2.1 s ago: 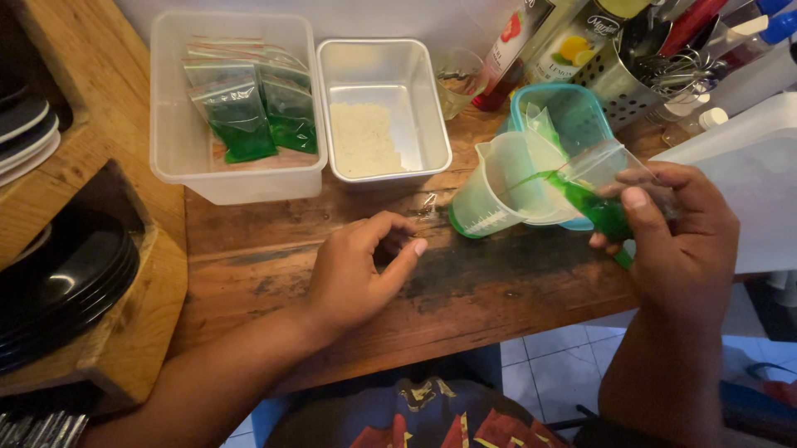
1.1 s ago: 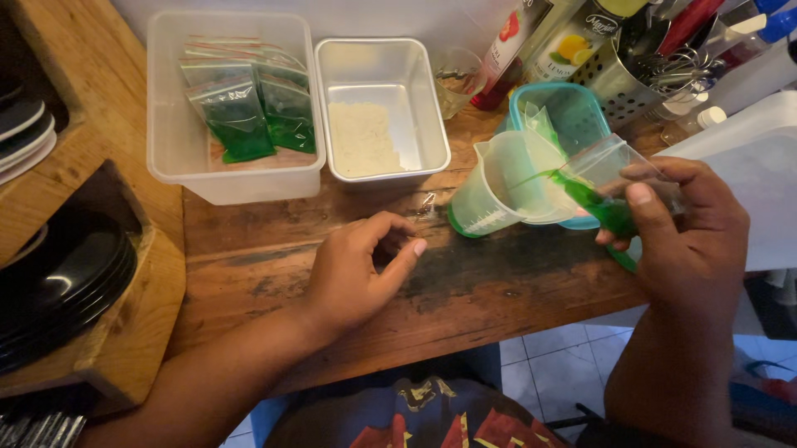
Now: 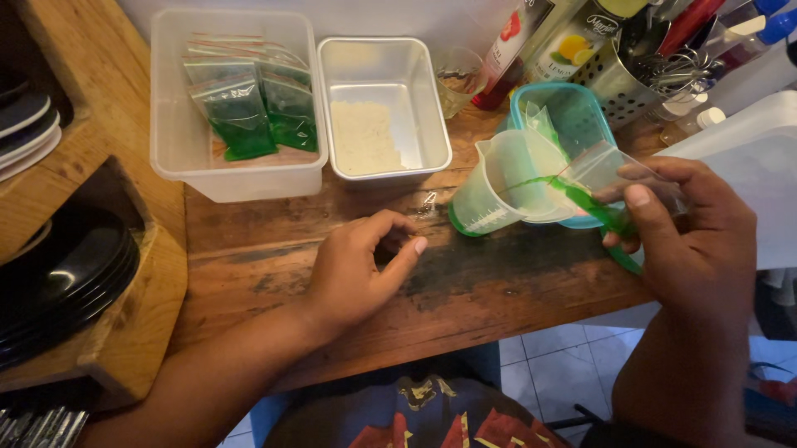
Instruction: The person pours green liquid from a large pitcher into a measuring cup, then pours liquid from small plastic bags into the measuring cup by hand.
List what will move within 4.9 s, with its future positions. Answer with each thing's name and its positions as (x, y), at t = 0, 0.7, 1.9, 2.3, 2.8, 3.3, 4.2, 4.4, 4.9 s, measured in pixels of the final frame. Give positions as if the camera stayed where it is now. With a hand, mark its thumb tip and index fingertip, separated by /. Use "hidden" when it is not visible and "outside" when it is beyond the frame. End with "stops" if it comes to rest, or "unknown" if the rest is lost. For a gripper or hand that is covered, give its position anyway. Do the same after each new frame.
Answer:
small zip bag of green liquid: (608, 185) (609, 181) (583, 163) (573, 163) (600, 143) (634, 102) (562, 113) (556, 119) (557, 116)
right hand: (633, 187)/(625, 176) (626, 184)/(631, 153) (565, 171)/(574, 183) (554, 168)/(564, 176) (592, 159)/(606, 138) (648, 110)/(682, 55) (548, 127)/(581, 122) (541, 111)/(572, 100) (559, 115)/(577, 119)

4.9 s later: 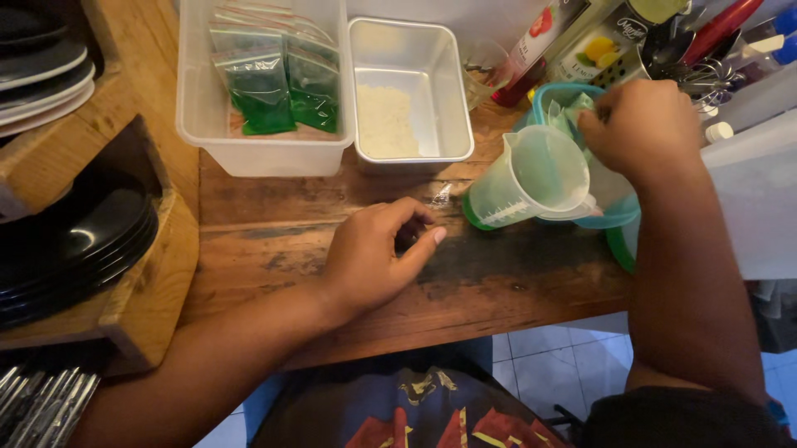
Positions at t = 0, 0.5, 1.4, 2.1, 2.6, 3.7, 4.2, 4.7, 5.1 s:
small zip bag of green liquid: (258, 95) (258, 95) (258, 95) (260, 96) (300, 107) (427, 254) (441, 260) (443, 264) (445, 255)
left hand: (438, 234)/(432, 229) (438, 236)/(432, 229) (441, 240)/(425, 239) (440, 239)/(422, 238) (441, 241)/(419, 242) (451, 276)/(457, 218) (457, 281)/(457, 240) (465, 291)/(463, 232) (474, 286)/(464, 229)
right hand: (580, 116)/(595, 122) (566, 116)/(591, 138) (288, 82)/(251, 50) (290, 74)/(276, 81) (278, 88)/(327, 80) (418, 243)/(484, 257) (473, 265)/(480, 260) (467, 287)/(458, 248) (503, 266)/(495, 237)

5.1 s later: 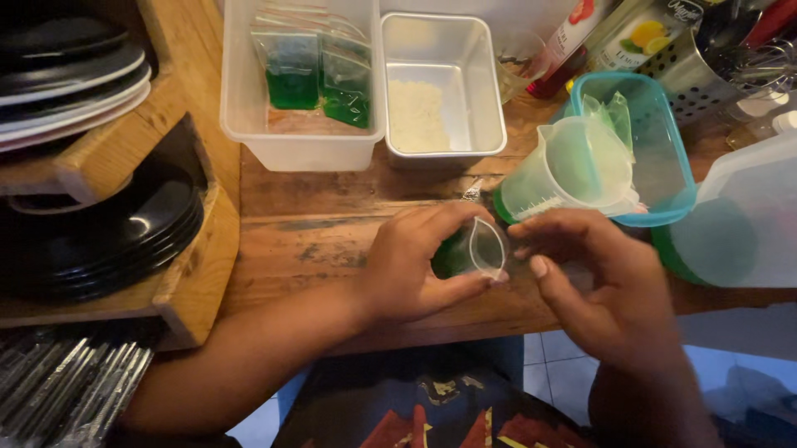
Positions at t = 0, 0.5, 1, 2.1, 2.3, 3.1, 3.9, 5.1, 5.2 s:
small zip bag of green liquid: (471, 249) (470, 252) (495, 246) (667, 220) (663, 218) (662, 214) (669, 212) (674, 208) (676, 209)
left hand: (500, 280)/(490, 223) (503, 284)/(493, 216) (496, 296)/(483, 202) (482, 244)/(472, 232) (479, 244)/(471, 235) (477, 245)/(466, 238) stops
right hand: (531, 262)/(523, 231) (446, 288)/(479, 226) (488, 269)/(505, 225) (671, 239)/(689, 207) (668, 237)/(682, 204) (667, 235)/(684, 202) (676, 234)/(686, 199) (682, 229)/(696, 195) (683, 228)/(698, 192)

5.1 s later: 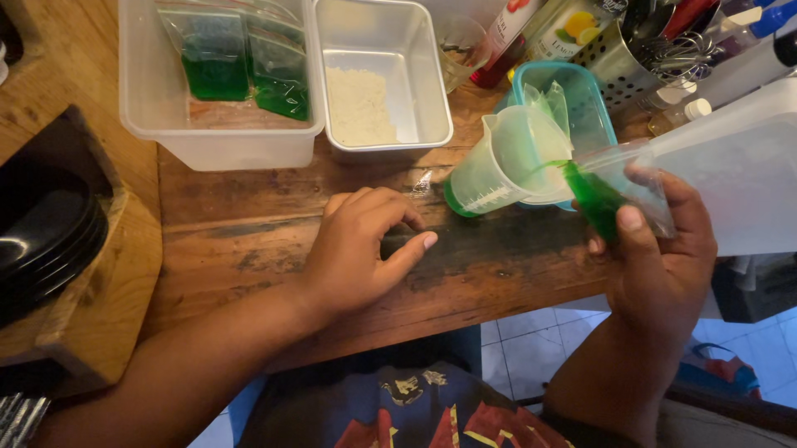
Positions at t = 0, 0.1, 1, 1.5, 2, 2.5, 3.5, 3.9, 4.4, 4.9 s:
right hand: (624, 212)/(635, 178) (625, 211)/(636, 175) (633, 209)/(641, 177) (632, 207)/(638, 179) (636, 207)/(644, 180) (635, 203)/(642, 174) (633, 202)/(638, 173) (635, 201)/(637, 169) (630, 199)/(629, 165) (629, 198)/(631, 162)

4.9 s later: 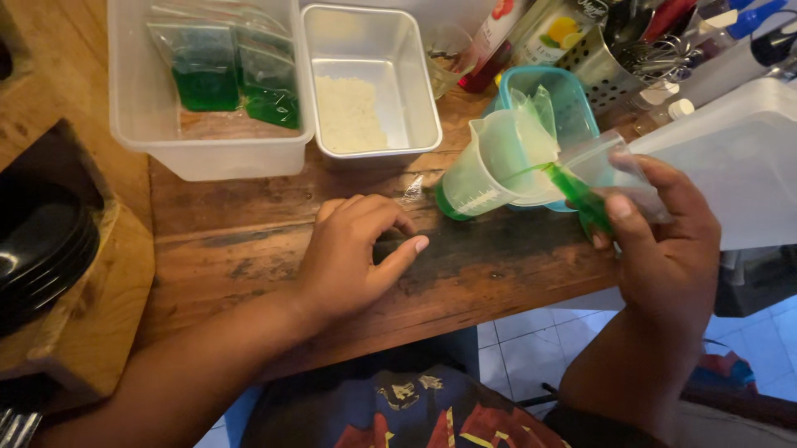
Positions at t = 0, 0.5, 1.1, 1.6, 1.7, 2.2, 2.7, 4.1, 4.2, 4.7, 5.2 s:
small zip bag of green liquid: (600, 184) (603, 178) (601, 173) (603, 172) (602, 171) (601, 170) (600, 169) (578, 169) (577, 169) (569, 168) (573, 143)
right hand: (613, 198)/(614, 162) (614, 196)/(611, 160) (608, 191)/(601, 154) (611, 191)/(603, 154) (610, 191)/(603, 153) (608, 190)/(602, 151) (608, 189)/(601, 150) (588, 195)/(573, 158) (585, 196)/(571, 159) (578, 189)/(556, 157) (583, 162)/(569, 130)

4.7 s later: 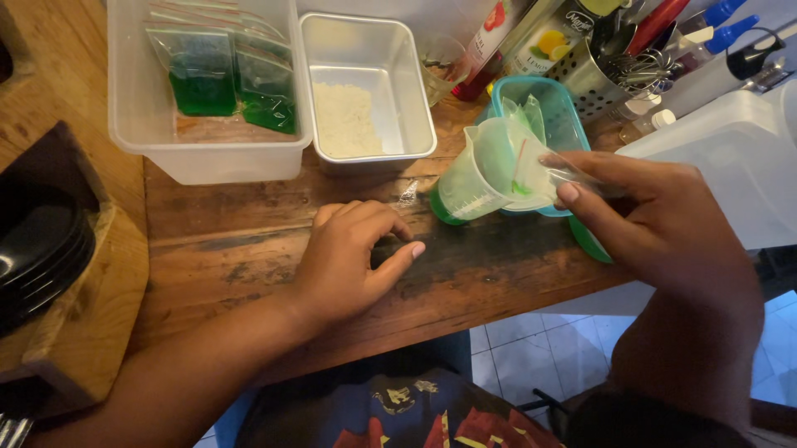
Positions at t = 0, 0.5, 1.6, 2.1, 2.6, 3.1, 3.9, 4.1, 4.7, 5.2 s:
small zip bag of green liquid: (555, 174) (559, 150) (545, 156) (586, 118) hidden hidden (555, 124) stops
small zip bag of green liquid: (268, 97) (268, 97) (268, 97) (268, 97) (268, 97) (268, 97) (258, 89) (244, 77) (342, 215) (358, 260)
left hand: (418, 248)/(405, 246) (419, 249)/(405, 248) (419, 248)/(406, 244) (420, 245)/(407, 244) (425, 246)/(412, 244) (422, 249)/(402, 243) (419, 255)/(409, 250) (417, 251)/(406, 247) (460, 372)/(434, 333) (380, 251)/(390, 209)
right hand: (564, 194)/(543, 163) (569, 169)/(555, 138) (565, 160)/(551, 142) (618, 126)/(603, 112) (567, 111)/(564, 117) (499, 35)/(479, 33) (277, 57)/(260, 42) (268, 42)/(261, 46) (370, 222)/(379, 219) (380, 259)/(375, 246)

